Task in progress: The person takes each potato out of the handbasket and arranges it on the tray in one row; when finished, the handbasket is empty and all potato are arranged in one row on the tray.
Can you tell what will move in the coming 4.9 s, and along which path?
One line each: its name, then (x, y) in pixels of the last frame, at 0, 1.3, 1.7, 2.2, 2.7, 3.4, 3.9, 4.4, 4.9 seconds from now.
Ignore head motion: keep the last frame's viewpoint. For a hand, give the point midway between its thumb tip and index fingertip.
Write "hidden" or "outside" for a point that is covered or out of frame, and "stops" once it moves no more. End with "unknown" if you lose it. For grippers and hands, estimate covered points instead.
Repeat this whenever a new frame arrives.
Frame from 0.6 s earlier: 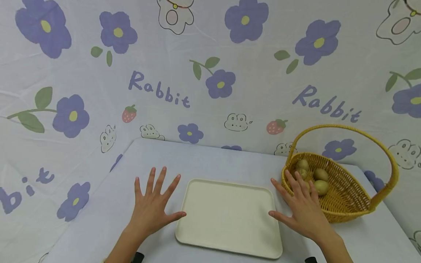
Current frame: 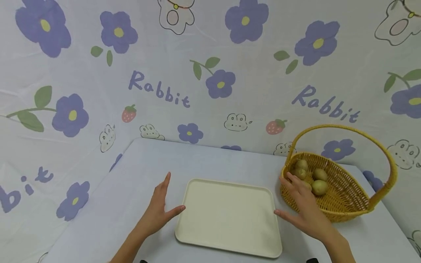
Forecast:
yellow-green potato: (319, 187) (319, 187) (319, 188) (313, 170) (211, 182) (194, 187) stops
left hand: (185, 186) (188, 207) stops
right hand: (275, 189) (310, 171) (308, 183) (301, 167) (215, 177) (198, 181) (197, 181) (199, 178) (272, 159)

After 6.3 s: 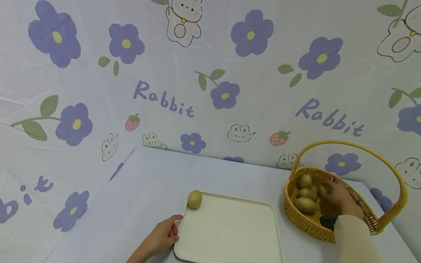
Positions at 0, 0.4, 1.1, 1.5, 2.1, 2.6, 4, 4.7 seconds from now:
small brown potato: (324, 190) (322, 190) (287, 173) (225, 195) (211, 202) stops
right hand: (316, 184) (316, 182) (280, 171) (226, 190) (213, 195) (213, 193) (313, 167) (300, 174)

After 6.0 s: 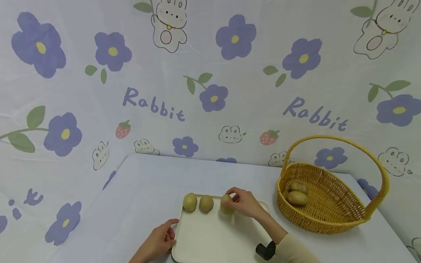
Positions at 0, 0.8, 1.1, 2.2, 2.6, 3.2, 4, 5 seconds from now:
right hand: (228, 192) (221, 198) (224, 197) (225, 197) (225, 197) (246, 181) (306, 163) (294, 182)

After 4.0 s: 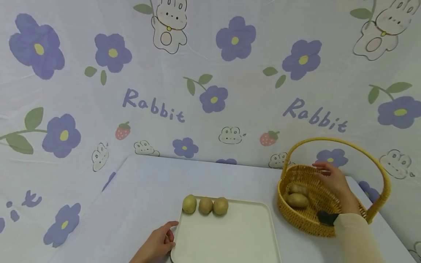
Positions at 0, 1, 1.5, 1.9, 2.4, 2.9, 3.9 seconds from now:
mottled brown potato: (298, 189) (300, 192) (285, 175) (242, 203) (237, 209) stops
right hand: (307, 165) (295, 184) (281, 172) (243, 195) (238, 200) (237, 200) (248, 190)

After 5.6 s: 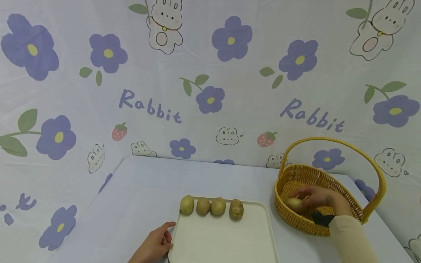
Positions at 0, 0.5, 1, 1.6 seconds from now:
long oval potato: (294, 204) (288, 182) (262, 201) (252, 213)
right hand: (290, 195) (287, 175) (260, 189) (250, 200)

